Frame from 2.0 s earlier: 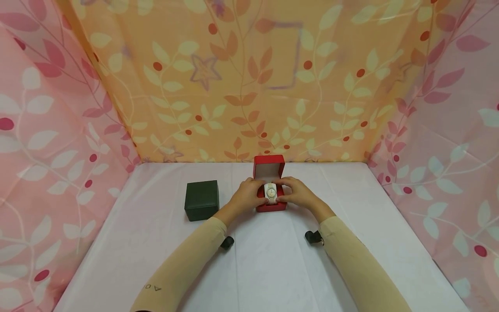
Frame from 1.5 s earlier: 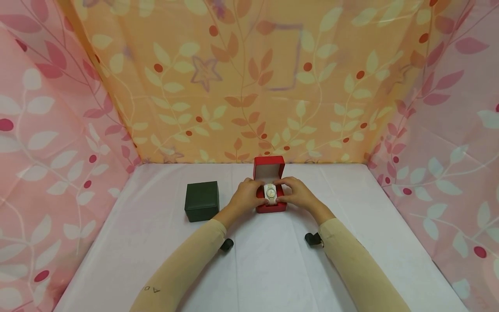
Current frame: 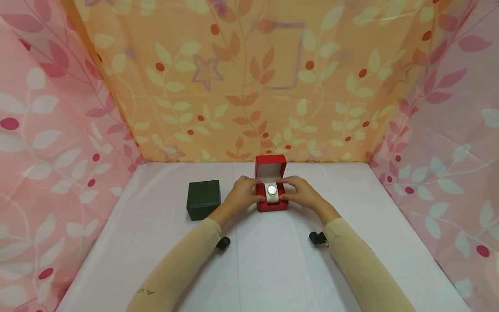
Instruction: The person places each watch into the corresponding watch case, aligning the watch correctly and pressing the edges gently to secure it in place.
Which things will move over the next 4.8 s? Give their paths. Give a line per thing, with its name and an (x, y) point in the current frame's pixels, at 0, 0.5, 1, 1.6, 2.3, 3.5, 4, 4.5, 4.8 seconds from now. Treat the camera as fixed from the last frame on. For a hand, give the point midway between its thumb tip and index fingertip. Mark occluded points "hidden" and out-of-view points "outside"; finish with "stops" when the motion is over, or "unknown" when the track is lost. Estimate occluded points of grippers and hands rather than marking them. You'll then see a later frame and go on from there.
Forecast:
left hand: (262, 191) (258, 186) (254, 178) (254, 169) (256, 163) (258, 161) (259, 164) (260, 168) (260, 169)
right hand: (277, 191) (282, 188) (287, 184) (290, 173) (289, 163) (283, 160) (284, 163) (284, 167) (285, 170)

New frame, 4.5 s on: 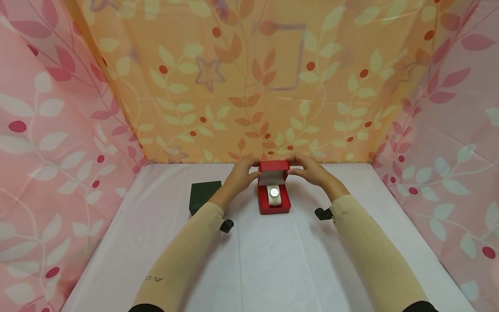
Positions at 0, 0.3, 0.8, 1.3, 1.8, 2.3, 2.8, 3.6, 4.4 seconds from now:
left hand: (262, 168) (262, 170) (261, 172) (262, 177) (262, 181) (263, 186) (263, 189) stops
right hand: (286, 168) (287, 170) (288, 173) (288, 178) (288, 180) (288, 184) (290, 188) stops

